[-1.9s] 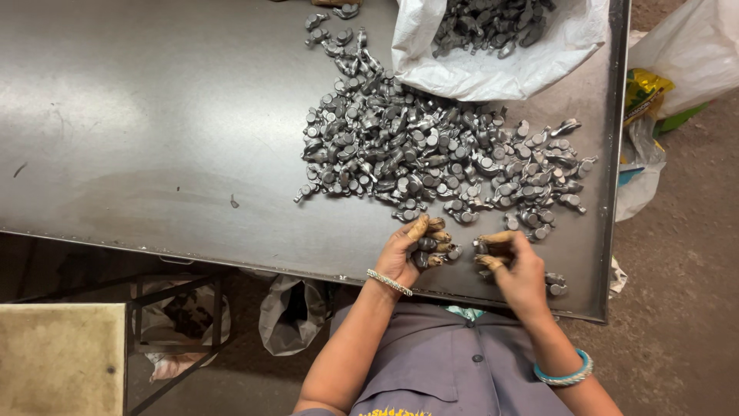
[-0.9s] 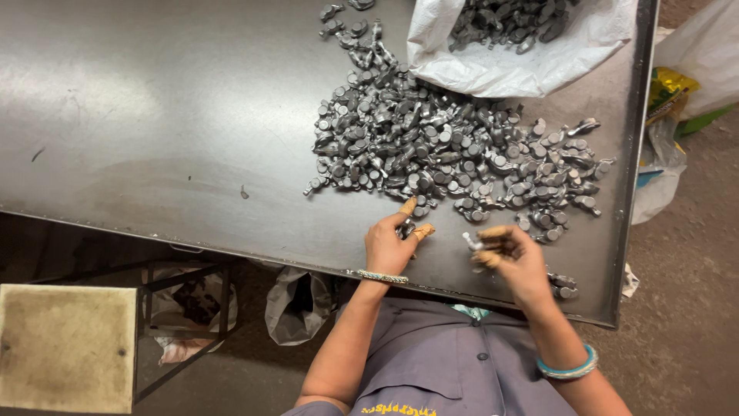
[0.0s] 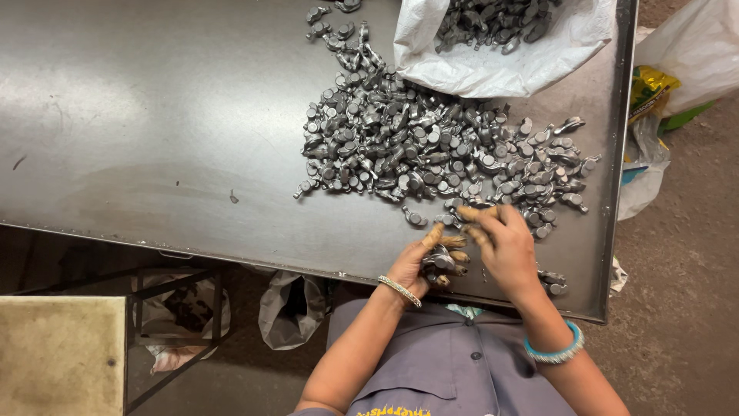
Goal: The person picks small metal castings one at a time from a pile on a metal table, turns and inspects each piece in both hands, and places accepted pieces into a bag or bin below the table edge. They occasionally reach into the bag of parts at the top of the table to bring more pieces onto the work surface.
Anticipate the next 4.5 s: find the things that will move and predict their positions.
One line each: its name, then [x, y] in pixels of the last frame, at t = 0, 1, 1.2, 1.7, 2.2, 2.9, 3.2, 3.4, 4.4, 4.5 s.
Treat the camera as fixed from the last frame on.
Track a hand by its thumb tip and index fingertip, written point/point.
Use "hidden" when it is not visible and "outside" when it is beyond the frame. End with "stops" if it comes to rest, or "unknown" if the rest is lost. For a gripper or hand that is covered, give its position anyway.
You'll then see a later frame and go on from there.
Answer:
handful of metal castings: [439, 261] [430, 255] [435, 263] [422, 256] [435, 222] [434, 253] [427, 251] [425, 253] [429, 263] [430, 262]
left hand: [435, 229]/[459, 240] [444, 250]/[449, 226] [450, 257]/[459, 242] [419, 219]/[442, 227] [436, 194]/[447, 186] [443, 226]/[455, 222] [434, 228]/[445, 225] [429, 231]/[438, 228] [435, 239]/[445, 236] [437, 239]/[447, 237]
right hand: [472, 232]/[467, 211] [507, 239]/[493, 231] [501, 241]/[483, 238] [467, 234]/[444, 214] [461, 226]/[463, 201] [469, 255]/[479, 243] [488, 249]/[495, 233] [486, 261]/[492, 243] [491, 232]/[482, 219] [489, 233]/[480, 221]

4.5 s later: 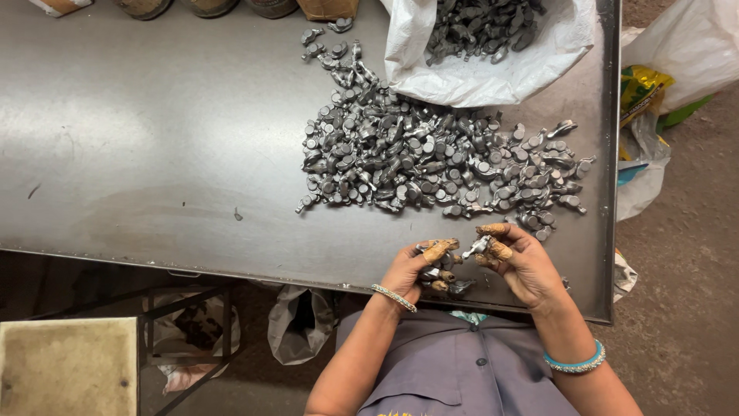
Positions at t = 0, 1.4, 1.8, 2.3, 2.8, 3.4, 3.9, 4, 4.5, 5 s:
handful of metal castings: [434, 269] [420, 254] [434, 238] hidden hidden hidden hidden hidden hidden hidden
small metal casting: hidden hidden hidden hidden hidden [467, 261] [489, 243] [480, 244] [480, 248] hidden
left hand: [440, 246]/[450, 243] [409, 228]/[429, 230] [430, 202]/[446, 209] [478, 124]/[466, 104] [411, 216]/[413, 174] [445, 238]/[445, 205] [472, 270]/[460, 236] [474, 265]/[460, 236] [462, 249]/[462, 246] [445, 236]/[448, 232]
right hand: [490, 237]/[481, 226] [496, 249]/[501, 227] [487, 232]/[483, 225] [470, 205]/[474, 181] [475, 251]/[473, 239] [467, 269]/[466, 250] [496, 245]/[498, 223] [491, 245]/[491, 222] [491, 237]/[480, 238] [468, 249]/[470, 212]

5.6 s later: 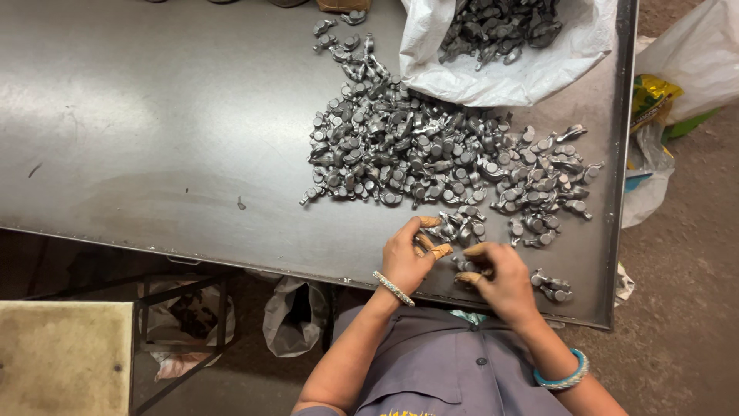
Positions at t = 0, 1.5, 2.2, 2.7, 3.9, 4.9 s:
left hand: [446, 248]/[435, 225] [337, 249]/[335, 252] [258, 299]/[255, 311] [269, 301]/[263, 308] [467, 255]/[474, 266] [454, 256]/[455, 245]
right hand: [461, 274]/[470, 249] [447, 248]/[441, 224] [464, 210]/[463, 206] [467, 220]/[459, 214] [491, 256]/[488, 249] [515, 249]/[501, 240]

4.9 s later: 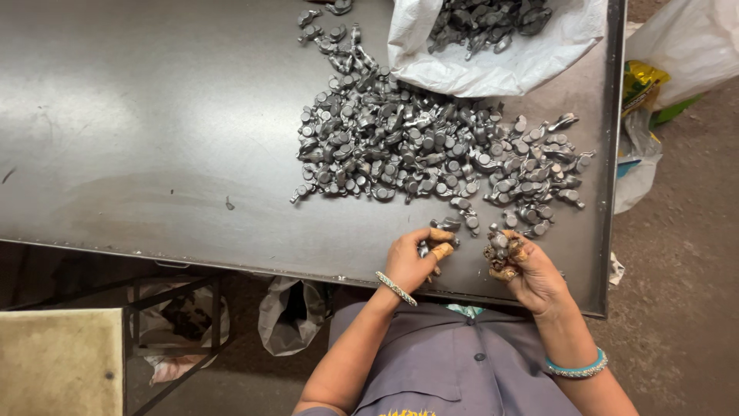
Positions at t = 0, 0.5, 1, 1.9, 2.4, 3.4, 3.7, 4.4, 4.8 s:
handful of metal castings: [425, 250] [441, 267] [420, 252] [422, 256] [423, 251] [473, 87] hidden hidden hidden
left hand: [448, 249]/[449, 237] [441, 236]/[458, 244] [417, 227]/[430, 221] [418, 235]/[429, 230] [407, 217]/[433, 225] [456, 51]/[466, 34] [478, 141]/[471, 119] [439, 213]/[433, 180] [461, 253]/[454, 225]
right hand: [510, 240]/[495, 231] [478, 245]/[477, 223] [481, 234]/[479, 218] [483, 234]/[476, 217] [453, 243]/[462, 222] [520, 123]/[535, 103] [461, 210]/[462, 189] [461, 251]/[458, 238] [489, 232]/[493, 216]

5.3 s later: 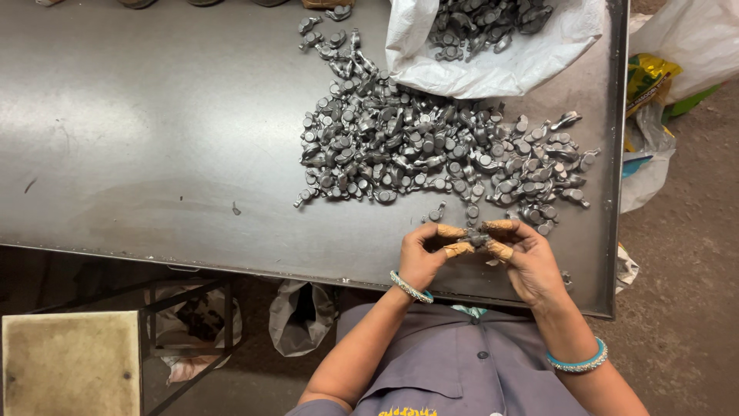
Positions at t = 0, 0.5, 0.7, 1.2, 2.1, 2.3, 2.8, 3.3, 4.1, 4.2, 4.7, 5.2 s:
handful of metal castings: hidden hidden hidden hidden [442, 249] [431, 242] [435, 240] [424, 208] [445, 241] [439, 243] [424, 244] [425, 244]
left hand: [462, 246]/[459, 234] [459, 245]/[456, 234] [455, 237]/[455, 225] [429, 214]/[428, 204] [437, 214]/[463, 227] [427, 203]/[452, 218] [432, 202]/[456, 212] [447, 205]/[436, 177] [443, 205]/[468, 214] [435, 206]/[460, 216] [436, 225]/[443, 214] [437, 224]/[444, 219]
right hand: [490, 241]/[489, 222] [487, 243]/[493, 221] [482, 234]/[483, 220] [469, 245]/[456, 225] [483, 232]/[486, 211] [468, 216]/[483, 196] [497, 218]/[492, 204] [475, 243]/[471, 221] [485, 219]/[471, 206] [475, 210]/[472, 184] [477, 239]/[480, 212] [495, 226]/[497, 207]

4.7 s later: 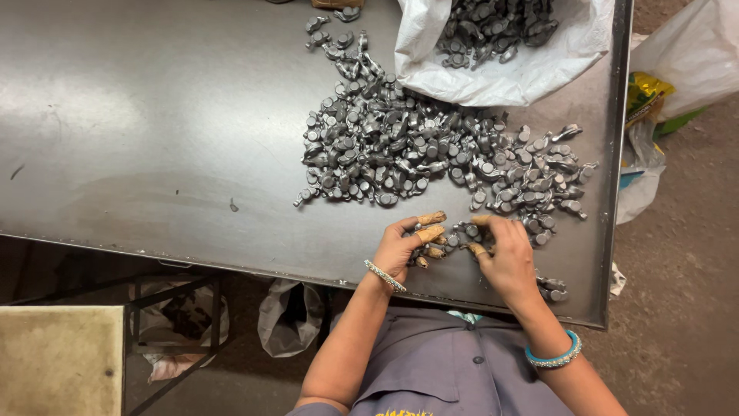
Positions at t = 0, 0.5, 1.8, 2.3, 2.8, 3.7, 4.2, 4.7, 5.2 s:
handful of metal castings: [420, 248] [421, 249] [448, 251] hidden hidden hidden hidden hidden hidden
small metal casting: hidden hidden hidden hidden hidden [480, 247] [418, 263] hidden hidden
small metal casting: hidden hidden hidden hidden hidden hidden hidden [485, 252] [510, 250]
left hand: [433, 230]/[440, 219] [434, 230]/[441, 224] [456, 219]/[469, 220] [505, 52]/[466, 11] [346, 221]/[326, 165] [453, 244]/[449, 212] [425, 226]/[439, 238] [448, 252]/[444, 245] [456, 235]/[456, 231]
right hand: [473, 246]/[477, 219] [491, 234]/[494, 215] [471, 234]/[474, 219] [466, 215]/[473, 191] [465, 262]/[460, 239] [496, 252]/[489, 237] [485, 246]/[481, 217] [480, 263]/[494, 245] [519, 243]/[499, 234]

